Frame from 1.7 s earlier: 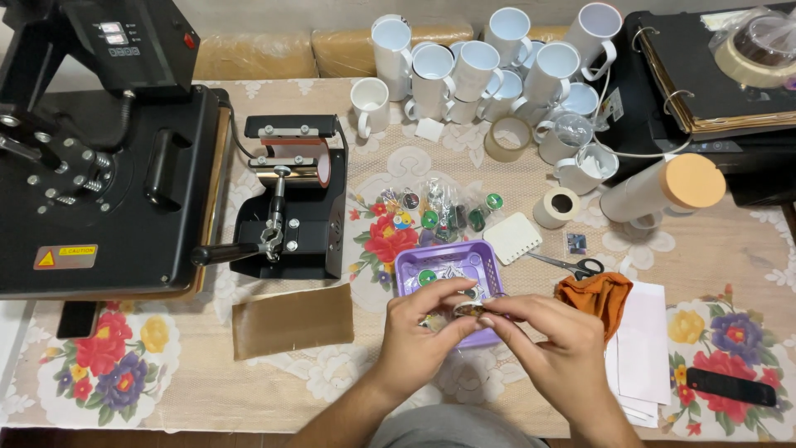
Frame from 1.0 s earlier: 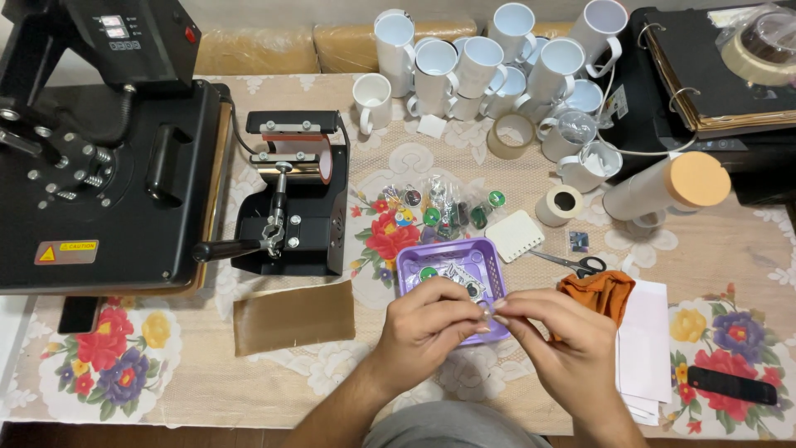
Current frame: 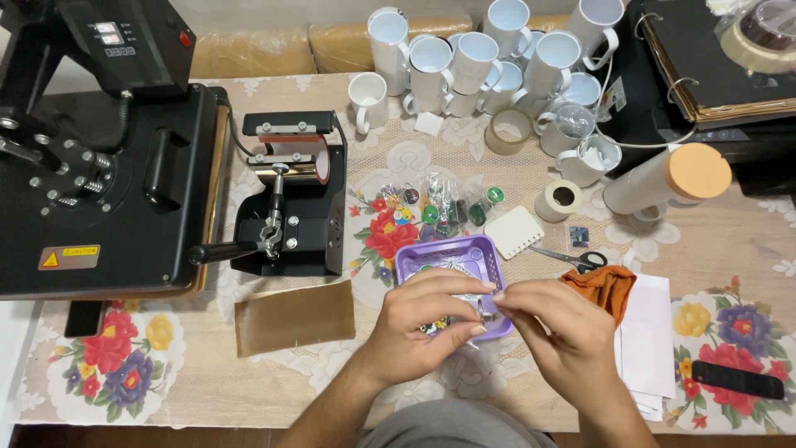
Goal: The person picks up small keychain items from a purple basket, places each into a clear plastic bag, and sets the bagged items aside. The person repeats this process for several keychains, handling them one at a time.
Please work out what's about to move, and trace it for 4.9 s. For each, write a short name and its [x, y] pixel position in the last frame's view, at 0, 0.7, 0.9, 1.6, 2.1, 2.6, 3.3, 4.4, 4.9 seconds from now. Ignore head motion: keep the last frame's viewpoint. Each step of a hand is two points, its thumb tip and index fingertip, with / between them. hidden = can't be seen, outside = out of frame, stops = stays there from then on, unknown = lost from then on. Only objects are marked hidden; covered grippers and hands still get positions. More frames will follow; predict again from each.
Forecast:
round black and yellow keychain: [480, 314] [476, 307] [474, 297] [406, 214] stops
small clear plastic bag: [486, 307] [481, 299] [477, 292] [408, 210] stops
rectangular yellow cartoon keychain: hidden hidden hidden [433, 310] [433, 310] [433, 310] [430, 312] [518, 272] [527, 291]
left hand: [485, 324]/[479, 320] [476, 318]/[480, 320] [471, 310]/[467, 307] [411, 215]/[411, 206] [420, 247]/[428, 237] [409, 300]/[413, 290] [413, 305]/[416, 295] [453, 276]/[462, 270] [445, 273]/[450, 273]
right hand: [507, 311]/[498, 302] [494, 296]/[489, 291] [502, 289]/[495, 287] [476, 247]/[475, 234] [447, 310]/[442, 278] [437, 316]/[439, 305] [442, 314]/[437, 308] [529, 268]/[522, 273] [525, 280]/[520, 291]

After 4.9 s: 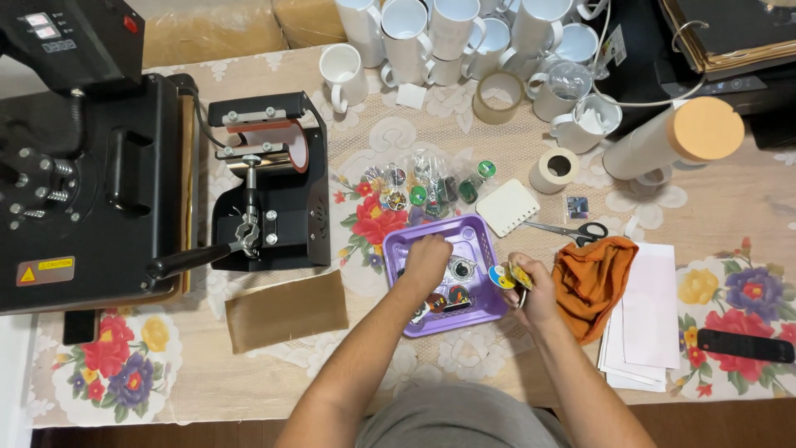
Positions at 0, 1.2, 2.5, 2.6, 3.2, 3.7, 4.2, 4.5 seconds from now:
round blue and yellow keychain: [501, 276] [526, 259] [505, 284] [497, 290] [483, 287] [468, 283] [434, 289] [433, 281]
small clear plastic bag: hidden hidden hidden hidden hidden [432, 236] [422, 257] [415, 249]
rectangular yellow cartoon keychain: [520, 275] [529, 281] [518, 304] [509, 308] [492, 307] [478, 301] [449, 317] [446, 306]
white-edged dark and gold keychain: [522, 296] [529, 292] [527, 315] [522, 319] [506, 317] [494, 308] [468, 324] [466, 313]
white tag with dark lettering: hidden [463, 244] [535, 224] stops
left hand: [438, 257]/[443, 257] [457, 257]/[456, 251] [450, 249]/[453, 253] [449, 246]/[452, 247] [452, 248]/[454, 246] [429, 241]/[421, 236] [421, 266]/[408, 254] [424, 273]/[415, 258]
right hand: [519, 263]/[514, 274] [527, 258]/[522, 248] [503, 280]/[491, 270] [496, 283]/[487, 268] [482, 282]/[480, 276] [470, 280]/[473, 256] [430, 287]/[421, 267] [431, 275]/[426, 268]

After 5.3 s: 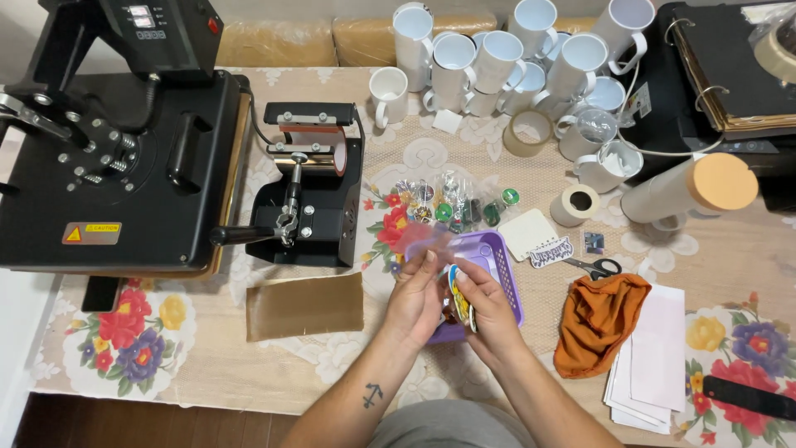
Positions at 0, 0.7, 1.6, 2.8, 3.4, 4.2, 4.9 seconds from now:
round blue and yellow keychain: [454, 279] [470, 267] [491, 255] [499, 320] [500, 328] [486, 329] [477, 314]
small clear plastic bag: [429, 244] [449, 277] [442, 287] [469, 314] [473, 330] stops
rectangular yellow cartoon keychain: [461, 305] [479, 294] [499, 287] [522, 343] [526, 352] [514, 355] [506, 348]
white-edged dark and gold keychain: [471, 319] hidden [514, 305] hidden hidden hidden hidden
left hand: [435, 250]/[438, 245] [447, 260]/[452, 252] [442, 269]/[441, 261] [465, 315]/[473, 302] [471, 324]/[483, 314] [484, 335]/[477, 301] [472, 308]/[479, 290]
right hand: [455, 274]/[450, 260] [463, 272]/[462, 251] [498, 266]/[496, 261] [529, 333]/[517, 315] [529, 342]/[523, 319] [511, 350]/[503, 323] [492, 333]/[485, 304]

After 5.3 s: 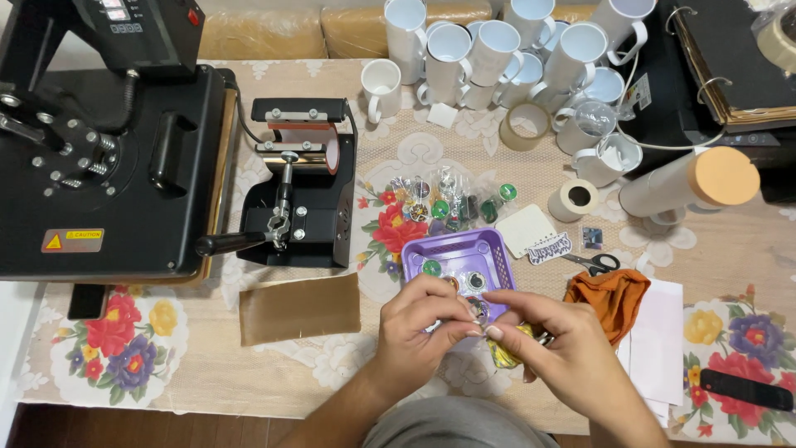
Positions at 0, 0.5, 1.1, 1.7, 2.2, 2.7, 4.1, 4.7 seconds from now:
round blue and yellow keychain: [471, 331] [466, 344] hidden hidden [427, 211] stops
small clear plastic bag: [470, 333] [471, 336] [429, 219] [438, 193] [427, 207] stops
rectangular yellow cartoon keychain: [506, 352] [503, 354] [516, 264] [514, 285] [515, 275] [494, 282] [514, 265] [480, 279]
white-edged dark and gold keychain: hidden hidden [536, 292] [524, 308] [520, 306] [511, 322] [526, 312] hidden
left hand: [478, 321]/[472, 316] [481, 321]/[474, 323] [438, 212]/[432, 214] [435, 193]/[442, 181] [447, 268]/[449, 271] [460, 270]/[459, 266] [442, 262]/[439, 261] [451, 250]/[448, 233]
right hand: [492, 332]/[482, 301] [486, 334]/[478, 324] [523, 255]/[510, 242] [513, 272]/[500, 271] [512, 286]/[506, 273] [500, 289]/[489, 290] [523, 271]/[517, 270] [488, 286]/[481, 260]

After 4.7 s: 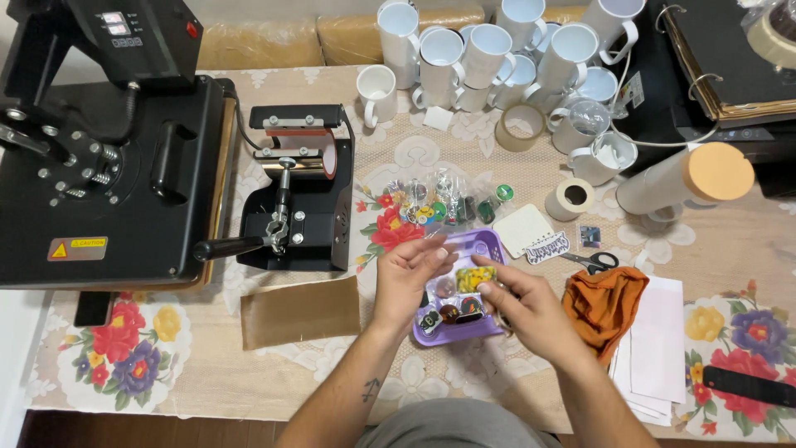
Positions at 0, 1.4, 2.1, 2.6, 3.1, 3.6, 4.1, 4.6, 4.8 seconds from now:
rectangular yellow cartoon keychain: [475, 279] [485, 325] [564, 376] [518, 348] [485, 330] [482, 339] [470, 327] [475, 323] [475, 319]
small clear plastic bag: [453, 259] [475, 311] [499, 330] [501, 346] [468, 331] [473, 337] [475, 318] [481, 310] [478, 304]
white-edged dark and gold keychain: hidden hidden hidden hidden hidden hidden [562, 321] [548, 312] [548, 306]
left hand: [446, 251]/[444, 234] [478, 307]/[482, 303] [496, 351]/[485, 334] [508, 366]/[498, 344] [486, 344]/[485, 307] [496, 356]/[487, 310] [475, 313]/[479, 291] [482, 311]/[478, 294] [480, 303]/[469, 296]
right hand: [484, 286]/[476, 261] [495, 329]/[485, 318] [574, 373]/[579, 363] [533, 354]/[520, 331] [515, 353]/[505, 332] [502, 340]/[495, 326] [496, 338]/[508, 308] [497, 305]/[498, 286] [492, 304]/[493, 272]

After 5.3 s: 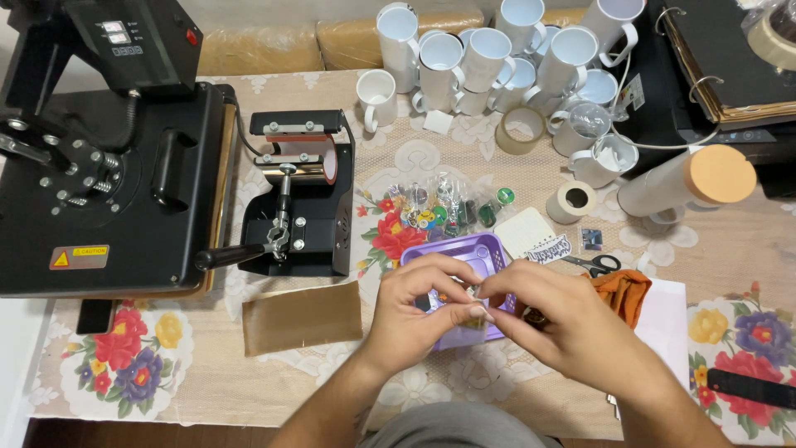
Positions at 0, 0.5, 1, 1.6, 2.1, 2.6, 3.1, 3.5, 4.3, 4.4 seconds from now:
rectangular yellow cartoon keychain: [474, 319] [441, 254] [422, 218] stops
small clear plastic bag: [478, 307] [446, 258] [424, 212] stops
white-edged dark and gold keychain: [535, 316] [545, 271] [544, 277] [501, 301] [513, 308] [519, 316] [501, 320] [500, 322] [510, 302] [513, 301]
small clear plastic bag: hidden hidden hidden hidden hidden [466, 270] [462, 277] [462, 298] [454, 312] [463, 301]
left hand: [485, 308]/[472, 304] [457, 265]/[449, 264] [428, 198]/[429, 194] [458, 279]/[467, 274] [453, 281]/[453, 268] [457, 272]/[456, 273] [452, 284]/[445, 281] [443, 291]/[438, 288] [472, 287]/[473, 280] [472, 290]/[469, 281]
right hand: [484, 316]/[482, 301] [503, 268]/[501, 262] [521, 277]/[517, 250] [499, 284]/[498, 273] [512, 290]/[509, 280] [510, 291]/[506, 287] [481, 289]/[473, 275] [482, 288]/[473, 284] [472, 296]/[464, 290] [475, 296]/[466, 289]

